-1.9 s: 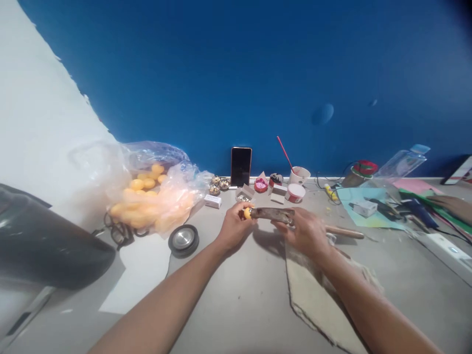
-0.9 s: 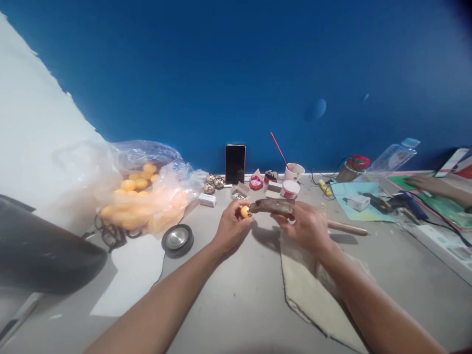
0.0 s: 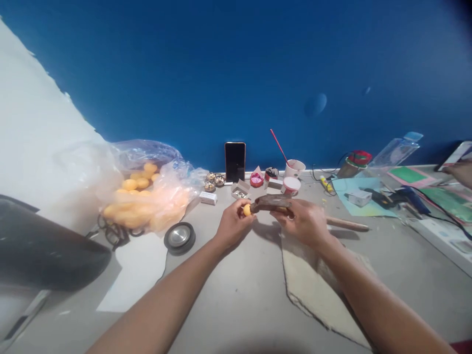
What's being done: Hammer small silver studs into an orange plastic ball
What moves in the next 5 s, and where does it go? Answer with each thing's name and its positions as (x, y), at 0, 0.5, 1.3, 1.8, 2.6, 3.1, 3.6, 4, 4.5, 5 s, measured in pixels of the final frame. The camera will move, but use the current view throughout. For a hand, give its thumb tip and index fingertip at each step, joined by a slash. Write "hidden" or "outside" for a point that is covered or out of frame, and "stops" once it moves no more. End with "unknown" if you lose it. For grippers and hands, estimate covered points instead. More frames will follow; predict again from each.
claw hammer with wooden handle: (296, 211) (296, 208) (296, 209) (296, 211) (297, 207) (298, 213) (303, 202) (310, 210) (302, 213) (301, 213)
orange plastic ball with silver studs: (247, 209) (249, 207) (247, 209) (247, 209) (249, 210) (247, 210) (247, 208) (238, 205) (233, 203) (237, 204)
left hand: (256, 215)/(252, 199) (257, 216)/(254, 203) (257, 218)/(254, 205) (256, 219)/(254, 205) (256, 219)/(255, 206) (257, 218)/(256, 207) (255, 214)/(252, 204) (240, 202)/(243, 198) (227, 186)/(239, 197) (242, 204)/(242, 198)
right hand: (278, 209)/(283, 209) (278, 207)/(285, 210) (277, 208)/(284, 210) (278, 208)/(285, 210) (279, 208)/(286, 210) (277, 209)/(285, 211) (284, 202)/(291, 205) (282, 210)/(280, 208) stops

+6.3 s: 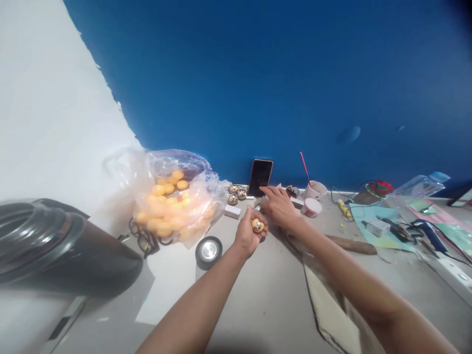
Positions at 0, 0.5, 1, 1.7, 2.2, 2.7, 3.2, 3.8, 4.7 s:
orange plastic ball with silver studs: (257, 225) (258, 226) (258, 225) (259, 225) (260, 226) (260, 225) (261, 228) (270, 225) (267, 219)
left hand: (249, 203)/(259, 221) (250, 205)/(260, 220) (250, 204)/(260, 220) (265, 211)/(264, 214) (267, 211)/(264, 218) (267, 212)/(265, 216) (269, 216)/(265, 217) (269, 221)/(276, 216) (266, 214)/(268, 210)
right hand: (264, 208)/(264, 210) (262, 209)/(263, 211) (265, 204)/(264, 205) (269, 199)/(267, 204) (265, 207)/(266, 213) (269, 202)/(264, 207) (269, 212)/(264, 218) (281, 212)/(280, 214) (285, 208)/(284, 209)

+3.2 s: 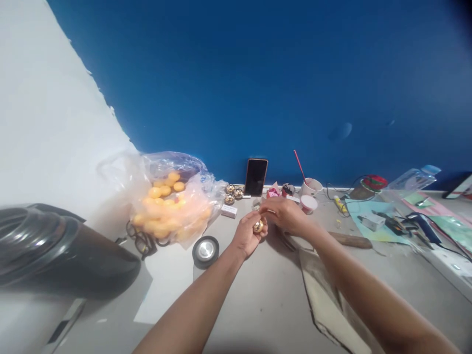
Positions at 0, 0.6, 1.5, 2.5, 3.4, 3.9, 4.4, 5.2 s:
orange plastic ball with silver studs: (257, 226) (266, 223) (264, 216) (266, 217) stops
left hand: (265, 214)/(261, 215) (264, 219)/(271, 213) (262, 212)/(264, 208) (264, 214)/(266, 208) (266, 214)/(266, 211) (267, 214)/(267, 211) (267, 214)/(266, 211) (269, 215)/(270, 213)
right hand: (264, 210)/(260, 215) (276, 209)/(276, 212) (280, 205)/(280, 206) (280, 215)/(278, 214) (274, 218)/(273, 219) stops

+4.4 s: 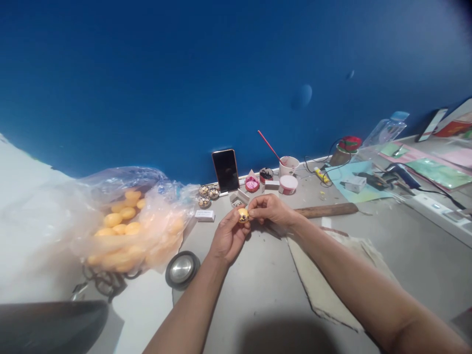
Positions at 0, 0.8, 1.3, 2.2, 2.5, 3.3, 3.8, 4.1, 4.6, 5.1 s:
claw hammer with wooden handle: (306, 213) (306, 213) (306, 213) (306, 213) (306, 213) (306, 213) (305, 217) (304, 215) (291, 216) (295, 213)
left hand: (241, 211)/(243, 207) (242, 211)/(246, 208) (245, 213)/(250, 210) (247, 212)/(252, 213) (250, 213)/(253, 215) (248, 214)/(249, 208) (256, 223)/(247, 211) (253, 225)/(248, 212) (252, 227)/(251, 213) (253, 227)/(252, 216)
right hand: (247, 215)/(249, 215) (248, 216)/(250, 216) (248, 217)/(251, 216) (250, 205)/(255, 209) (249, 213)/(253, 212) (247, 211)/(252, 212) (274, 220)/(266, 210) (276, 217)/(277, 216) (266, 218)/(270, 214) (269, 215)/(270, 209)

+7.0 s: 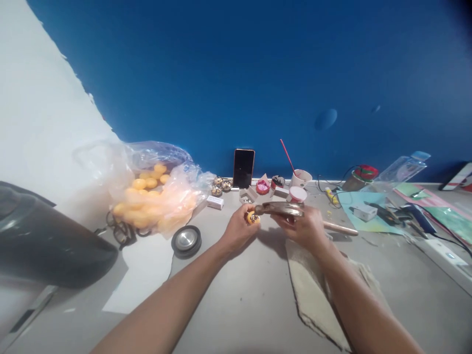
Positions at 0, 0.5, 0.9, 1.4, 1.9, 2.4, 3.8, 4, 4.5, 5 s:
claw hammer with wooden handle: (296, 216) (297, 215) (295, 215) (295, 217) (310, 215) (309, 219) stops
orange plastic ball with silver studs: (252, 216) (252, 213) (251, 214) (251, 215) (251, 214) (249, 211) (236, 211) stops
left hand: (258, 225)/(259, 212) (259, 224)/(260, 210) (260, 222)/(262, 210) (261, 222)/(260, 214) (258, 221)/(258, 209) (256, 220)/(256, 208) (235, 194)/(240, 209) (233, 193)/(240, 208) stops
right hand: (275, 214)/(278, 214) (275, 213)/(279, 214) (276, 213)/(278, 214) (273, 215)/(273, 213) (283, 215)/(283, 210) (285, 221)/(279, 216) (263, 198)/(261, 200) (247, 194)/(246, 197) (246, 199)/(245, 201) (249, 192)/(247, 195)

